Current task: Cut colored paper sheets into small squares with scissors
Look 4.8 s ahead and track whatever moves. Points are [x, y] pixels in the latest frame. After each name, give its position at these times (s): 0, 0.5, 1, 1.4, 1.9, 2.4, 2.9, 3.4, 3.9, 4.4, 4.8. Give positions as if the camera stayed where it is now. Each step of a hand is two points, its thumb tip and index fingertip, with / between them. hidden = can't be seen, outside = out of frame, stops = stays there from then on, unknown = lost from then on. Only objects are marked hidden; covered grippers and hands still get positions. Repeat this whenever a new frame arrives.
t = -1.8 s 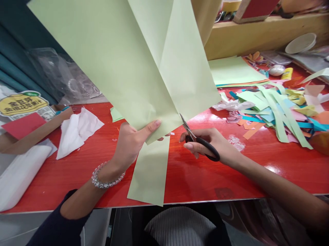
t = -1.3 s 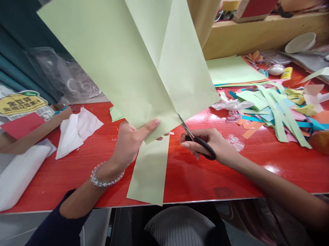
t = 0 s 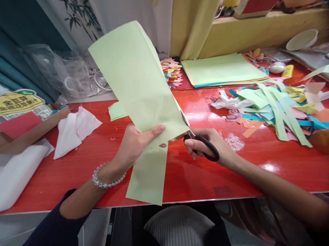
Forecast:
black-handled scissors: [197, 139] [195, 139] [194, 138] [197, 138] [199, 137] [194, 143] [188, 153] [188, 152] [191, 144] [194, 144] [194, 147]
creased light green paper sheet: [140, 83] [140, 82] [140, 85] [145, 87] [146, 83] [140, 108] [136, 140] [144, 143] [153, 137] [149, 141] [150, 134]
left hand: [166, 127]/[167, 128] [166, 127]/[166, 130] [166, 125]/[168, 128] [169, 130]/[170, 130] [171, 132]/[174, 133] [91, 84]/[132, 98] [98, 92]/[117, 105] [123, 128]/[131, 112] [129, 121]/[131, 110] [128, 113]/[134, 113] [134, 119]/[136, 111]
right hand: [181, 144]/[183, 147] [182, 144]/[186, 149] [182, 144]/[190, 151] [184, 142]/[192, 150] [188, 141]/[194, 149] [182, 156]/[194, 151] [182, 171]/[196, 158] [184, 165]/[188, 153] [185, 162]/[186, 150] [186, 158]/[188, 155] [186, 161]/[189, 158]

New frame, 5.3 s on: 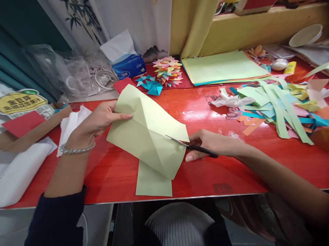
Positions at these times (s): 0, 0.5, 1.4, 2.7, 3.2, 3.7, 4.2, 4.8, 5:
black-handled scissors: [192, 146] [202, 124] [232, 100] [212, 115] stops
creased light green paper sheet: [148, 131] [120, 87] [179, 153] [187, 146] [184, 152] [181, 152] [182, 152] [182, 153] hidden
light green paper strip: [154, 181] [154, 181] [154, 181] [154, 181] [132, 163] [131, 175] stops
left hand: [134, 116]/[134, 110] [112, 96]/[106, 83] [163, 134]/[165, 112] [164, 160]/[161, 124] [141, 141]/[143, 130] [171, 146]/[172, 126] [173, 146]/[173, 127] [174, 146]/[172, 127] unknown
right hand: [185, 162]/[193, 158] [192, 134]/[187, 123] [209, 115]/[211, 100] [214, 123]/[212, 112] [176, 141]/[176, 119] [178, 132]/[173, 119] stops

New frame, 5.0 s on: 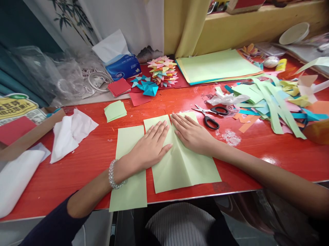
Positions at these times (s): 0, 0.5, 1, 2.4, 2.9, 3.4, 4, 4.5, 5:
creased light green paper sheet: hidden hidden hidden [180, 152] [180, 152] hidden hidden [178, 148] [175, 141]

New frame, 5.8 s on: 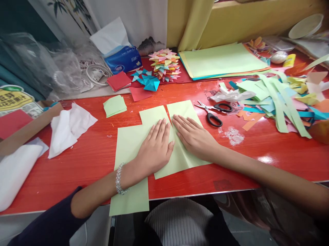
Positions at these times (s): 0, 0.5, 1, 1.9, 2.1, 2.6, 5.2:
light green paper strip: [129, 156] [129, 156] [129, 156] [129, 156] [129, 156] [129, 156] [149, 160]

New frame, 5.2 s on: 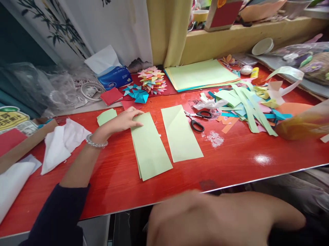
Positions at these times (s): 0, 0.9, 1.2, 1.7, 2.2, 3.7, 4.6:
light green paper half-sheet: [151, 146] [154, 149] [156, 173] [159, 182] hidden hidden hidden
light green paper half-sheet: [181, 134] [166, 150] [162, 155] [157, 150] [151, 114] [149, 119] [149, 117]
left hand: [144, 124]/[144, 115] [144, 127]/[138, 125] [147, 118]/[142, 128] [146, 126]/[143, 125] [127, 123]/[123, 116] [129, 126]/[122, 116] [131, 128]/[131, 122]

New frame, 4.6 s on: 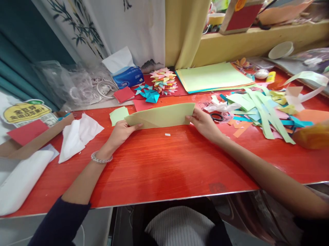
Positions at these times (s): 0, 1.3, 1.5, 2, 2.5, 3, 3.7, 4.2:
light green paper half-sheet: [160, 116] [178, 122] [177, 123] [177, 123] [177, 122] [178, 123] [175, 118] [163, 116]
small red paper square: [124, 94] [124, 94] [124, 94] [123, 93] [120, 82] [156, 129] [152, 128] [142, 126]
right hand: [186, 116]/[182, 111] [199, 116]/[196, 118] [199, 116]/[195, 118] [199, 116]/[193, 115] [199, 116]/[194, 116] [198, 117]/[194, 116] [201, 116]/[200, 114] [191, 115]/[184, 113]

